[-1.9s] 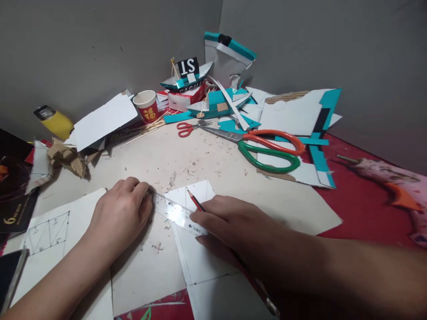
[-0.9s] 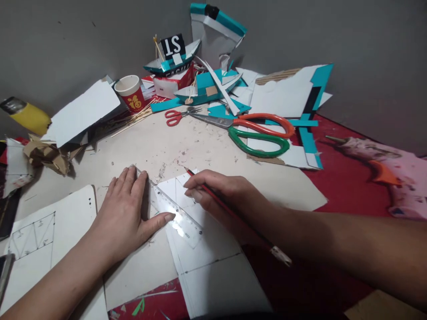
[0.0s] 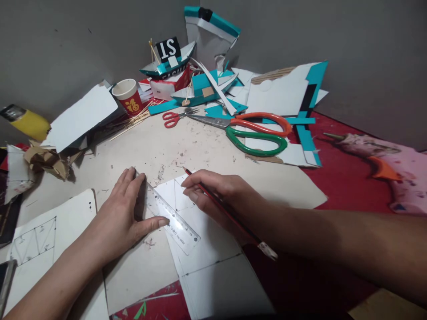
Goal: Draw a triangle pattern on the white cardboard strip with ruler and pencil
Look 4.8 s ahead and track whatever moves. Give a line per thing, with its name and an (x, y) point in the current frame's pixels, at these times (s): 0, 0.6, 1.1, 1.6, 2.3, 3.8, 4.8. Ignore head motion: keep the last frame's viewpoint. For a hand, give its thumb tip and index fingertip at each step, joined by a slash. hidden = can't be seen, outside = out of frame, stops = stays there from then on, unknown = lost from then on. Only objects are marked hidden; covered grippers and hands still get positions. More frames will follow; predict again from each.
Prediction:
red and black pencil: (228, 212) (226, 207) (226, 206) (227, 208) (227, 210) (225, 211) (239, 168)
left hand: (166, 219)/(142, 176) (166, 218)/(144, 173) (165, 217)/(144, 172) (163, 217)/(146, 172) (164, 219)/(154, 173) (166, 218)/(143, 172) (168, 217)/(143, 174)
right hand: (191, 192)/(186, 193) (189, 187)/(185, 190) (189, 187)/(185, 189) (189, 187)/(184, 188) (190, 187)/(184, 187) (189, 189)/(184, 189) (181, 167)/(174, 173)

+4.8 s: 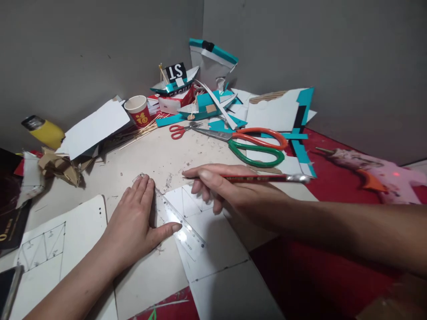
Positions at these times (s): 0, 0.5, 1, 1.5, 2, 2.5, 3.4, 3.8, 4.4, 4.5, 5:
red and black pencil: (246, 177) (207, 187) (200, 192) (197, 194) (209, 189) (206, 189) (200, 193) (200, 191) (205, 189) (205, 189) (207, 187)
left hand: (176, 223)/(151, 181) (178, 224)/(155, 181) (179, 225)/(154, 183) (184, 233)/(155, 184) (183, 231)/(156, 185) (179, 225)/(155, 183) unknown
right hand: (194, 175)/(184, 180) (177, 197)/(171, 195) (175, 198)/(171, 201) (175, 197)/(173, 205) (173, 195)/(176, 194) (179, 198)/(177, 199) (174, 197)/(171, 201) (175, 198)/(173, 202) (179, 197)/(177, 202) (180, 198)/(179, 202) (183, 199)/(183, 204)

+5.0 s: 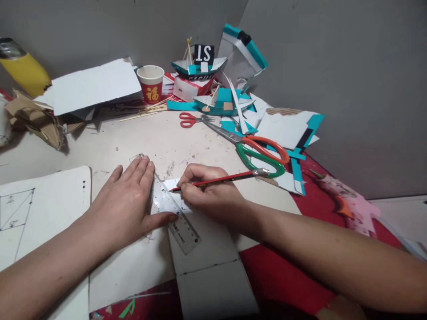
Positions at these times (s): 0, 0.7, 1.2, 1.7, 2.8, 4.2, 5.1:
red and black pencil: (217, 180) (221, 177) (221, 174) (218, 173) (219, 173) (217, 160) (210, 167)
left hand: (170, 212)/(152, 164) (169, 212)/(152, 164) (170, 212)/(152, 164) (170, 212)/(153, 163) (170, 212)/(153, 164) (169, 212)/(153, 165) (155, 200)/(146, 173)
right hand: (186, 188)/(186, 193) (191, 190)/(190, 195) (194, 193)/(195, 196) (192, 193)/(195, 197) (194, 193)/(196, 197) (190, 172)/(186, 171) (180, 182)/(175, 176)

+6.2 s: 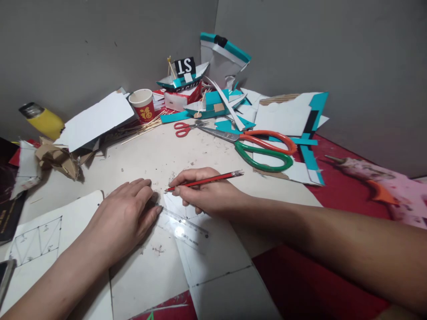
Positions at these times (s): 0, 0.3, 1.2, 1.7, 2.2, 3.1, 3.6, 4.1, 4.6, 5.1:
clear plastic ruler: (168, 221) (169, 221) (169, 222) (163, 223) (132, 238) outside stops
red and black pencil: (204, 181) (205, 181) (213, 171) (261, 218) (272, 260) (385, 235) outside outside outside outside
white cardboard strip with pencil lines: (211, 254) (211, 254) (211, 254) (211, 254) (197, 257) (229, 239) (216, 261) (190, 235) (178, 236) (178, 251)
left hand: (156, 206)/(153, 203) (156, 200)/(160, 199) (158, 205)/(159, 200) (147, 236)/(155, 226) (170, 244)/(164, 225) outside/(174, 268) (105, 313)/(116, 254) (138, 279)/(141, 247) (144, 291)/(146, 275) (138, 289)/(143, 259)
right hand: (176, 193)/(169, 192) (178, 195)/(171, 195) (180, 166)/(170, 170) (235, 218)/(221, 198) (240, 262)/(228, 223) (286, 220)/(252, 195) (342, 232)/(291, 195) (328, 277)/(270, 224) (299, 298)/(246, 235) (311, 300)/(272, 258)

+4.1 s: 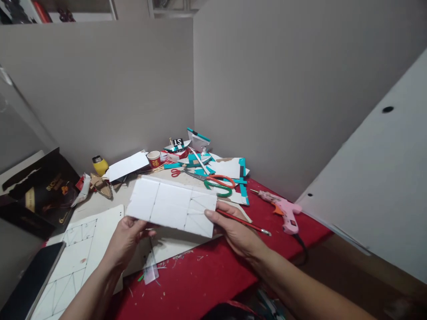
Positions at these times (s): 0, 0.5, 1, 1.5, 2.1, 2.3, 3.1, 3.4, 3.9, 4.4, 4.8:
clear plastic ruler: (147, 254) (147, 254) (147, 254) (147, 254) (147, 254) (147, 254) (147, 254) (147, 254) (148, 244) (135, 231) (133, 227)
red and black pencil: (243, 221) (236, 230) (239, 228) (233, 240) (230, 245) (229, 245) (221, 206) (212, 197) (202, 191) (192, 192) (200, 190)
white cardboard strip with pencil lines: (171, 206) (167, 208) (167, 215) (164, 216) (176, 234) (180, 240) (185, 248) (184, 245) (191, 232) (186, 232) (187, 235)
left hand: (152, 216)/(152, 216) (153, 221)/(152, 228) (151, 220)/(151, 223) (144, 217)/(142, 218) (155, 226)/(155, 226) (160, 229)/(159, 230) (165, 235)/(163, 240) (164, 233)/(163, 239) (149, 232)/(139, 231) (138, 236)/(133, 229) (132, 230)/(132, 228)
right hand: (205, 209)/(201, 204) (199, 218)/(194, 211) (202, 218)/(203, 220) (195, 234)/(194, 236) (194, 237)/(190, 231) (193, 240)/(187, 233) (189, 201)/(191, 203) (184, 196)/(188, 204) (184, 195)/(186, 200) (177, 194)/(178, 196) (185, 188)/(185, 186)

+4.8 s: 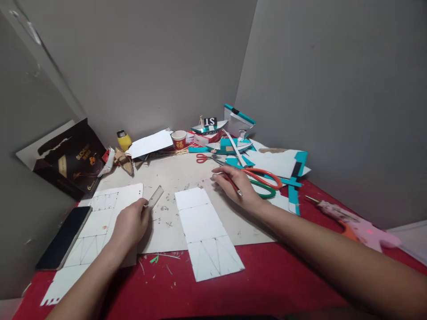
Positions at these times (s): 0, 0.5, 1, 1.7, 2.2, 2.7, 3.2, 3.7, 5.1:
clear plastic ruler: (149, 206) (183, 209) (197, 192) (200, 188) (197, 185) (198, 184) (201, 185) (206, 184) (205, 184)
red and black pencil: (230, 182) (220, 196) (260, 180) (238, 185) (239, 174) (241, 170) (247, 169) (244, 174) (217, 211)
left hand: (149, 209)/(148, 206) (169, 211)/(172, 212) (167, 202)/(174, 202) (178, 197)/(186, 192) (173, 187)/(174, 189) (174, 188)/(176, 188) (170, 188)/(174, 187) (174, 201)/(184, 193) (173, 194)/(186, 196)
right hand: (211, 177)/(212, 175) (193, 194)/(191, 189) (223, 173)/(223, 178) (217, 188)/(212, 184) (214, 177)/(216, 179) (217, 175)/(222, 176) (221, 175)/(227, 176) (223, 176)/(226, 181) (217, 233)/(206, 210)

